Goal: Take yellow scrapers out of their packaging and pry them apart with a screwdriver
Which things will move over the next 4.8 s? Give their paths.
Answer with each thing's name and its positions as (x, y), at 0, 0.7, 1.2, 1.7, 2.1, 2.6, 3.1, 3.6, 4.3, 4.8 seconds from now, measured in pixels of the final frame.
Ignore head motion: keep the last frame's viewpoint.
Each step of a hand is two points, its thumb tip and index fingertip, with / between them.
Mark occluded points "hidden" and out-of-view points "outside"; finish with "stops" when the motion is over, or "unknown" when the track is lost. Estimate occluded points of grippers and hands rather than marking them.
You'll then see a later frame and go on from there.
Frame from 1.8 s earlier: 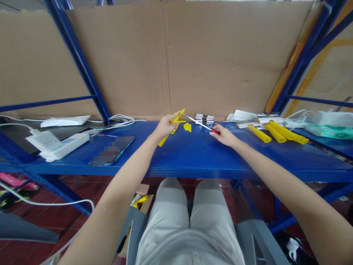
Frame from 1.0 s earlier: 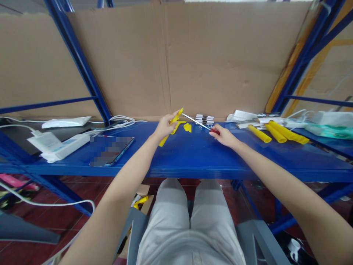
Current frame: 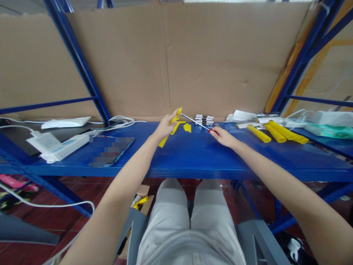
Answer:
yellow scraper handle: (171, 126) (172, 126) (172, 127) (172, 126) (172, 127) (171, 127) (170, 132) (170, 134) (171, 138) (171, 138)
red-handled screwdriver: (205, 127) (205, 128) (205, 127) (205, 128) (205, 127) (206, 129) (206, 131) (208, 132) (210, 134) (210, 133)
left hand: (175, 122)/(180, 108) (176, 122)/(181, 109) (177, 122)/(181, 109) (176, 122)/(181, 109) (176, 122)/(180, 109) (177, 123)/(180, 112) (176, 128)/(179, 116) (178, 130)/(180, 119) (179, 133)/(180, 124) (179, 134)/(182, 124)
right hand: (209, 131)/(210, 135) (208, 134)/(211, 133) (209, 133)/(211, 132) (208, 133)/(211, 132) (209, 134)/(211, 133) (209, 134)/(211, 134) (210, 134)/(212, 134) (212, 134)/(212, 136) (212, 136)/(212, 136) (213, 138)/(215, 136)

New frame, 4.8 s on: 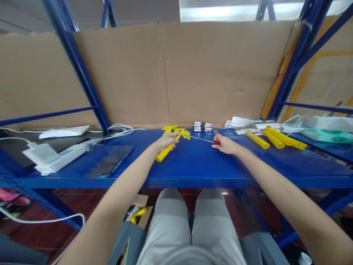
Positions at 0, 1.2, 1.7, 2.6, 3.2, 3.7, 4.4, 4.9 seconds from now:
right hand: (212, 145)/(213, 143) (212, 147)/(211, 145) (202, 146)/(201, 143) (185, 135)/(182, 136) (185, 134)/(186, 137) (185, 135)/(186, 137) (190, 132)/(190, 134) (209, 133)/(208, 134)

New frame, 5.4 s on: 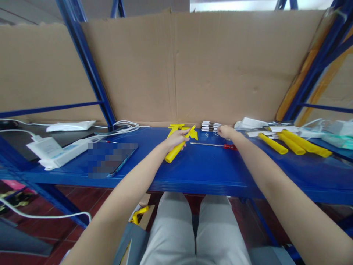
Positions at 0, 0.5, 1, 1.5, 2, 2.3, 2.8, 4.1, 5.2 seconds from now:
yellow scraper handle: (180, 146) (179, 145) (179, 146) (196, 137) (202, 135) (203, 137) (201, 135) (184, 135) (185, 138)
left hand: (188, 140)/(190, 128) (188, 140)/(190, 129) (189, 139)/(191, 128) (202, 130)/(206, 124) (208, 130)/(213, 130) (206, 133)/(212, 133) (206, 130)/(213, 130) (191, 126)/(194, 119) (193, 127)/(194, 119)
right hand: (218, 132)/(219, 133) (220, 130)/(219, 132) (221, 131)/(219, 132) (214, 120)/(211, 126) (213, 130)/(212, 132) (212, 132)/(212, 135) (211, 130)/(209, 132) (213, 139)/(205, 141) (222, 134)/(213, 131)

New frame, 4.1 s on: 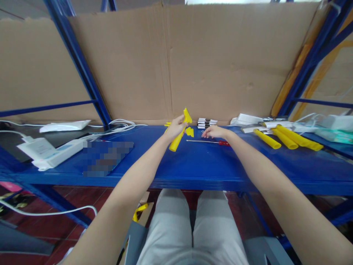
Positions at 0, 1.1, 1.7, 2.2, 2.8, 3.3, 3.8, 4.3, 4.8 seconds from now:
yellow scraper handle: (180, 133) (180, 136) (186, 133) (189, 136) (189, 137) (189, 137) (190, 137) (190, 136) (185, 134)
yellow scraper clamp plate: (188, 116) (190, 117) (195, 128) (197, 133) (198, 134) (199, 132) (199, 131) (202, 127) (198, 130)
metal scraper blade: hidden hidden hidden hidden hidden hidden hidden (199, 132) (190, 129)
left hand: (187, 124)/(189, 117) (189, 125)/(190, 117) (188, 133)/(196, 127) (189, 140)/(196, 136) (190, 140)/(197, 136) (191, 139)/(197, 136) (191, 139)/(200, 135) (190, 138)/(199, 133) (186, 137)/(194, 132)
right hand: (209, 136)/(201, 138) (218, 131)/(209, 129) (212, 126)/(206, 126) (201, 133)/(200, 134) (198, 134)/(199, 133) (197, 132)/(197, 131) (198, 130)/(197, 130) (200, 125)/(199, 126) (197, 128)/(202, 130)

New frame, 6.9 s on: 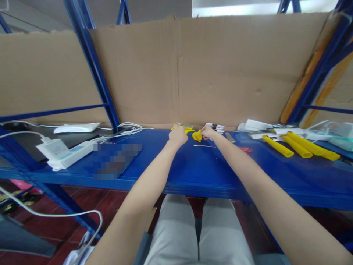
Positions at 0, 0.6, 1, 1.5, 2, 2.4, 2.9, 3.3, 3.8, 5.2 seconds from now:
yellow scraper handle: (178, 133) (179, 133) (179, 134) (179, 133) (179, 133) (180, 134) (183, 135) (191, 138) stops
metal scraper blade: (180, 125) (181, 124) (181, 125) (181, 124) (181, 125) (183, 126) (192, 127) (199, 134) (221, 124) (229, 137)
left hand: (186, 134)/(185, 128) (186, 134)/(186, 129) (186, 134)/(186, 128) (186, 134)/(186, 128) (185, 134)/(186, 128) (185, 136)/(188, 130) (187, 138)/(192, 133) (192, 141)/(200, 135) stops

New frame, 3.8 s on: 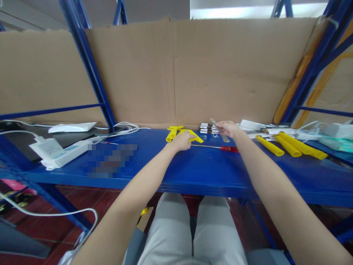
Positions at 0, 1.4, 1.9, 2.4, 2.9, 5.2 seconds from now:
yellow scraper handle: (188, 138) (188, 138) (188, 138) (188, 138) (188, 138) (162, 130)
metal scraper blade: (216, 124) (224, 137) (225, 138) (225, 137) stops
left hand: (190, 142)/(197, 137) (190, 141)/(196, 136) (189, 141)/(196, 136) (190, 141)/(196, 136) (189, 141)/(196, 136) (168, 128)/(163, 127)
right hand: (214, 125)/(215, 126) (221, 139)/(223, 139) stops

